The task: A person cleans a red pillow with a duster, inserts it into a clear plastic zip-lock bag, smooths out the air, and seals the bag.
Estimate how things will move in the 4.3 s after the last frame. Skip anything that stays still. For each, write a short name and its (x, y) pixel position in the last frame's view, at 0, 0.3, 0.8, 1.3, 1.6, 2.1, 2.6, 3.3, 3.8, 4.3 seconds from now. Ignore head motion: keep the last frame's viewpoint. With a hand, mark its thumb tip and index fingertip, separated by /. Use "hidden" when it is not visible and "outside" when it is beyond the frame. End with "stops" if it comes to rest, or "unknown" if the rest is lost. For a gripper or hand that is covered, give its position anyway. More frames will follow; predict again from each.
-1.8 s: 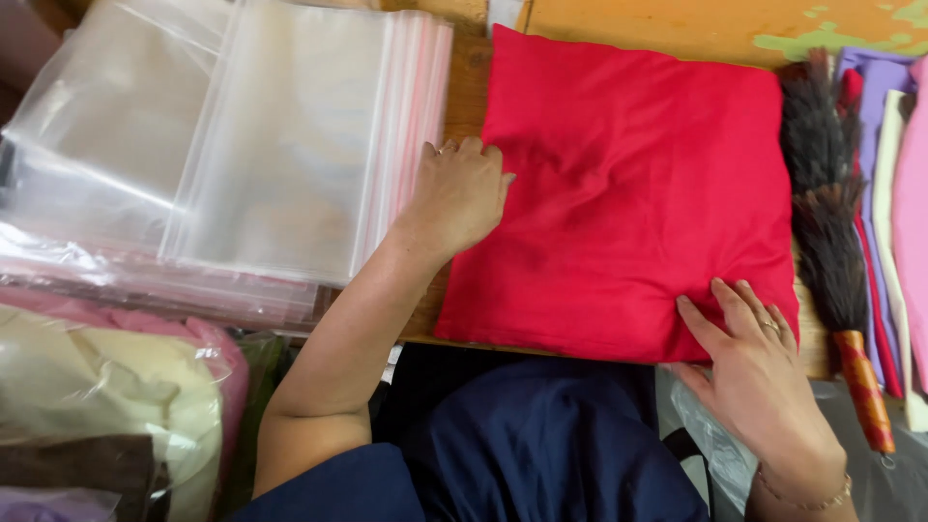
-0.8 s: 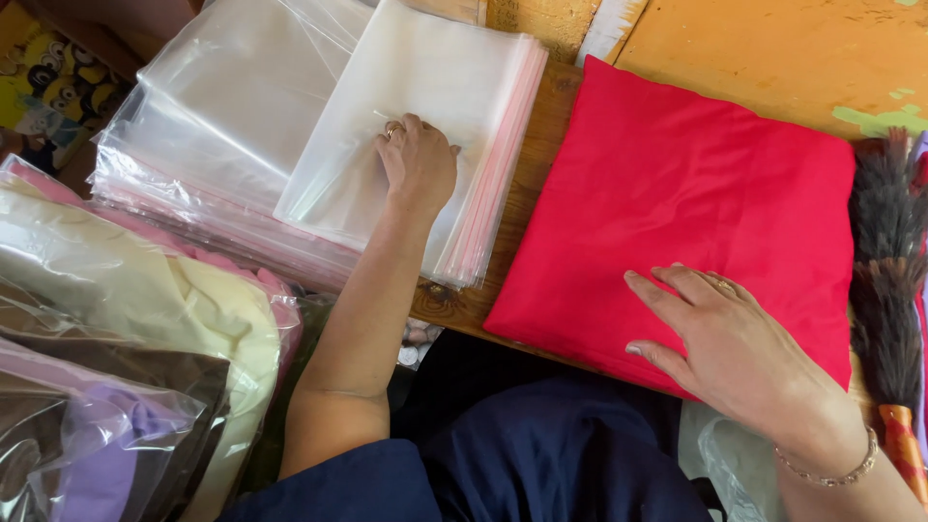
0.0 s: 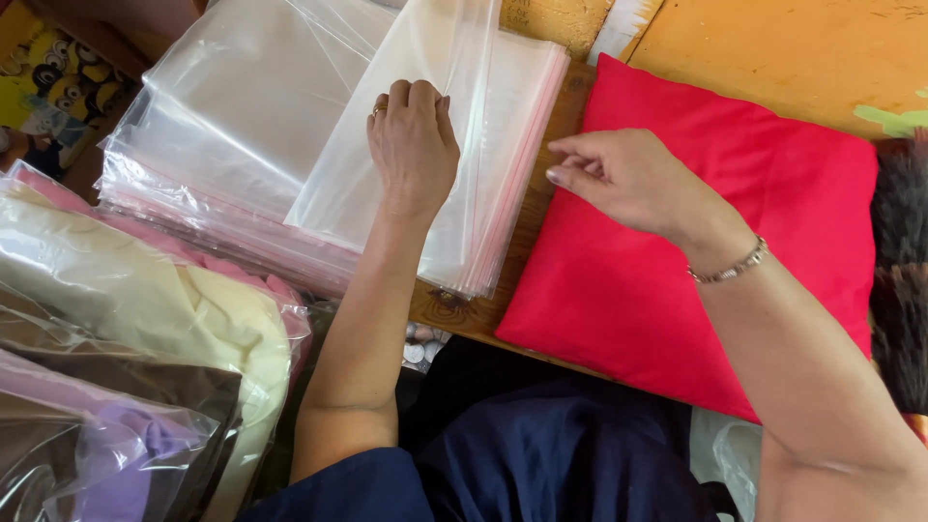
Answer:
clear plastic zip-lock bag: (394, 128) (405, 122) (433, 120) (441, 123) (555, 120) (709, 148) (660, 180) (629, 188) (579, 168) (584, 160)
left hand: (437, 100)/(434, 112) (446, 100)/(443, 114) (577, 260)/(561, 243) (532, 177)/(517, 121) (530, 174)/(494, 116) (544, 174)/(499, 101) (561, 79)/(498, 47) (530, 226)/(525, 235) (719, 210)/(692, 198) (695, 209)/(695, 208)
right hand: (554, 176)/(547, 151) (472, 100)/(521, 91) (504, 40)/(508, 46) (545, 75)/(535, 70) (730, 8)/(702, 39) (907, 184)/(889, 196) (836, 236)/(828, 237) (738, 252)/(728, 260) (700, 218)/(691, 231) (683, 222)/(683, 235)

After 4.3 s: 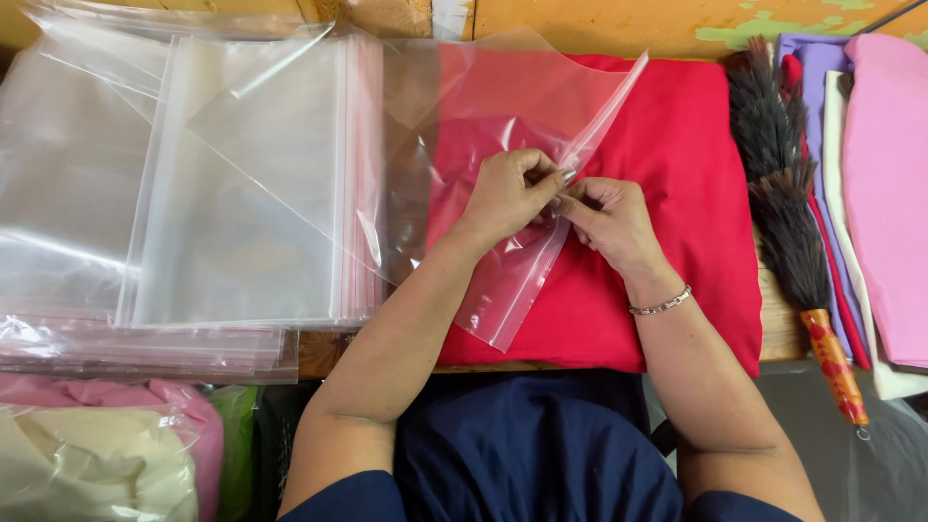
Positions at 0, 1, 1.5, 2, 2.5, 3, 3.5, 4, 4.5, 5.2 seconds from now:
clear plastic zip-lock bag: (435, 167) (447, 173) (440, 179) (436, 181) (445, 182) (451, 171) (446, 174) (447, 176) (466, 171) (462, 174)
left hand: (563, 181)/(565, 179) (581, 197)/(580, 193) (572, 208)/(576, 200) (564, 186)/(563, 199) (578, 187)/(559, 212) (574, 180)/(569, 206) (585, 197)/(569, 193) (579, 210)/(575, 203) (568, 196)/(577, 171) (555, 156)/(532, 147)
right hand: (556, 197)/(560, 209) (562, 212)/(584, 213) (559, 216)/(586, 217) (574, 193)/(581, 209) (579, 193)/(582, 203) (616, 182)/(618, 188) (603, 192)/(602, 171) (620, 132)/(628, 107) (692, 91)/(685, 60) (553, 249)/(559, 199)

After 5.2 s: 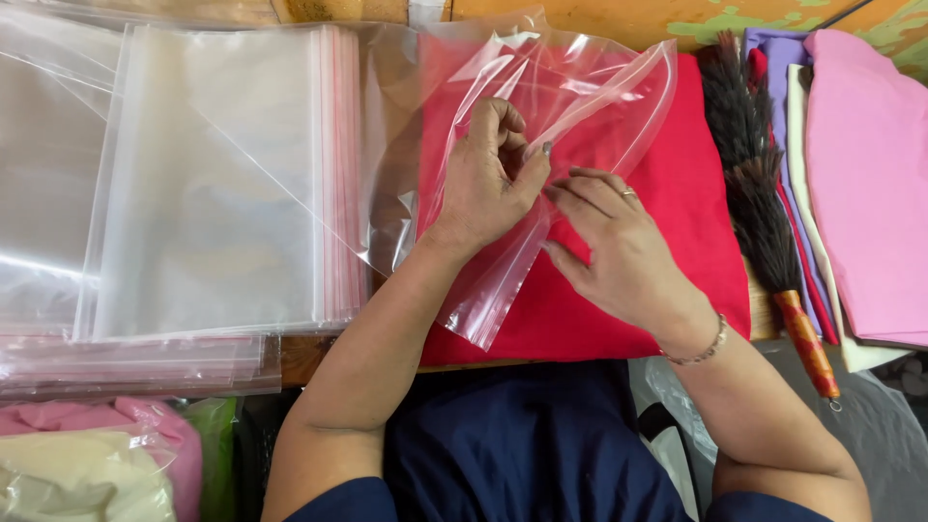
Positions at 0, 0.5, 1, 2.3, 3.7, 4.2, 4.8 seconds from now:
red pillow: (577, 203) (577, 203) (577, 203) (577, 203) (577, 203) (582, 205) (604, 238)
clear plastic zip-lock bag: (450, 167) (446, 164) (458, 147) (457, 159) (396, 160) (395, 158) (390, 141)
left hand: (544, 147)/(520, 138) (496, 93)/(465, 100) (604, 189)/(510, 148) (496, 133)/(493, 155) (509, 218)/(494, 194) (490, 203)/(511, 202) (480, 192)/(506, 186)
right hand: (543, 241)/(548, 191) (557, 268)/(558, 222) (562, 223)/(561, 243) (518, 283)/(505, 275) (615, 134)/(610, 92) (596, 127)/(603, 78) (573, 295)/(603, 240)

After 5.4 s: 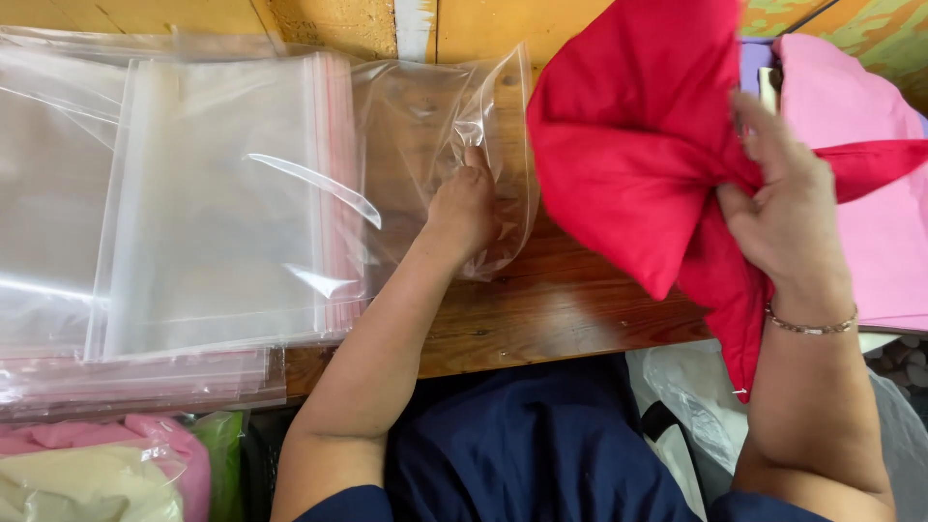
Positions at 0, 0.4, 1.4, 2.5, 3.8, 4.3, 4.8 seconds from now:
red pillow: (689, 174) (642, 217) (611, 209) (582, 175) (563, 155) (534, 174) (526, 179)
clear plastic zip-lock bag: (370, 174) (364, 177) (387, 176) (422, 166) (414, 136) (381, 149) (365, 155)
left hand: (498, 228)/(478, 169) (482, 188)/(488, 170) (510, 215)/(538, 132) (559, 267)/(593, 191) (549, 218)/(562, 190) (568, 183)/(528, 143) (500, 205)/(516, 127)
right hand: (734, 190)/(734, 100) (653, 210)/(603, 187) (606, 248)/(570, 134) (587, 147)/(569, 111) (588, 182)/(596, 174) (603, 187)/(617, 140) (617, 173)/(631, 142)

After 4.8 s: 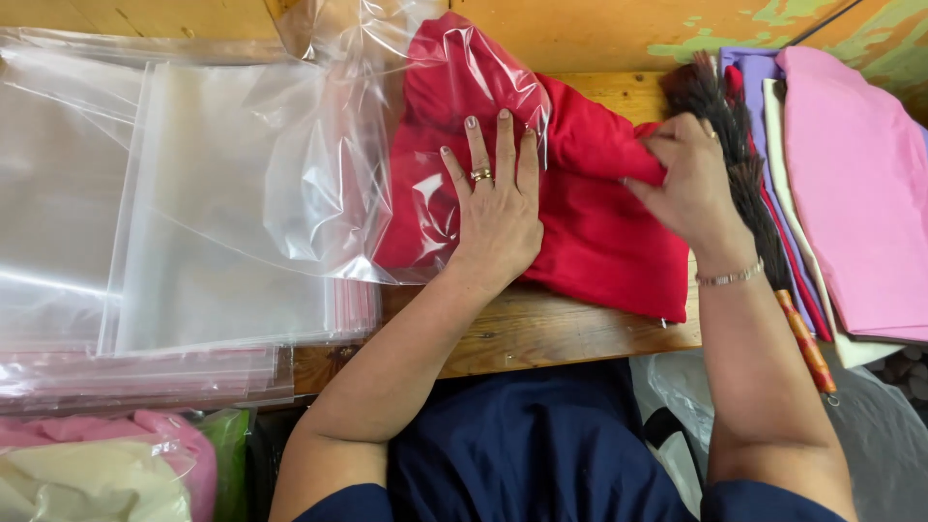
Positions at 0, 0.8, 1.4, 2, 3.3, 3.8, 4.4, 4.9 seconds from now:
red pillow: (536, 186) (522, 182) (605, 197) (624, 183) (601, 193) (608, 221) (593, 203) (586, 190)
clear plastic zip-lock bag: (377, 160) (390, 158) (510, 147) (512, 107) (485, 134) (495, 164) (523, 151) (539, 141)
left hand: (509, 211)/(526, 134) (551, 153)/(551, 81) (696, 212)/(702, 151) (547, 209)/(545, 172) (566, 213)/(553, 208) (663, 178)/(652, 106) (700, 240)/(719, 204) (712, 292)/(708, 270)
right hand: (624, 181)/(638, 151) (604, 255)/(609, 231) (700, 255)/(712, 236) (691, 233)/(716, 222) (677, 263)/(704, 259) (700, 283)/(700, 278) (701, 281)/(688, 284) (660, 257)/(686, 190)

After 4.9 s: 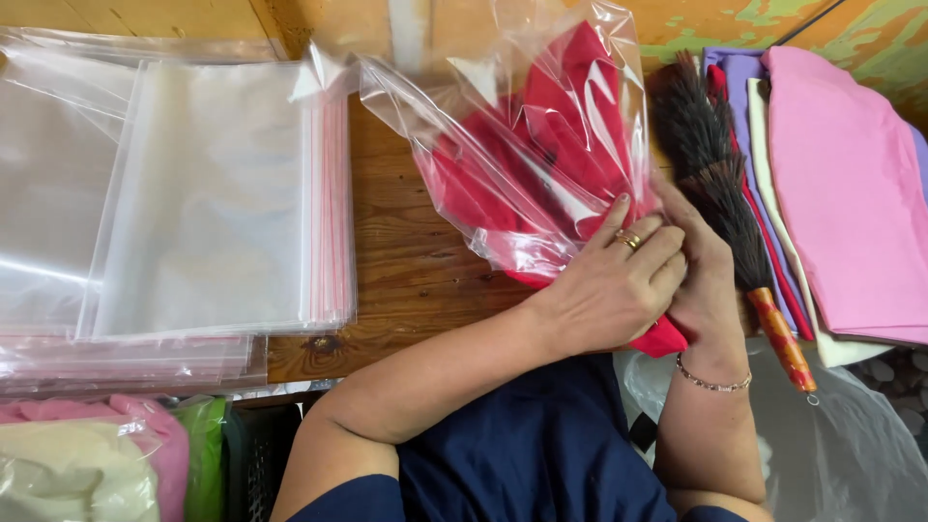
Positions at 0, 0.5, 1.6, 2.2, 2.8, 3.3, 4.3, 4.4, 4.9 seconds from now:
red pillow: (558, 181) (600, 174) (547, 153) (515, 172) (485, 181) (486, 206) (456, 197) (454, 193) (519, 194)
clear plastic zip-lock bag: (508, 130) (540, 105) (495, 139) (432, 159) (400, 168) (402, 187) (378, 172) (378, 169) (493, 153)
left hand: (678, 280)/(674, 259) (586, 234)/(544, 195) (598, 298)/(600, 301) (564, 161)/(537, 90) (629, 231)/(614, 153) (617, 171)/(601, 99) (601, 181)/(577, 135) (608, 189)/(588, 134) (588, 179)/(571, 107)
right hand: (631, 249)/(655, 180) (667, 225)/(687, 183) (650, 167)/(707, 122) (631, 232)/(690, 136) (629, 174)/(639, 140) (604, 140)/(598, 115) (550, 169)/(556, 127) (558, 166)/(563, 126) (591, 166)/(601, 151)

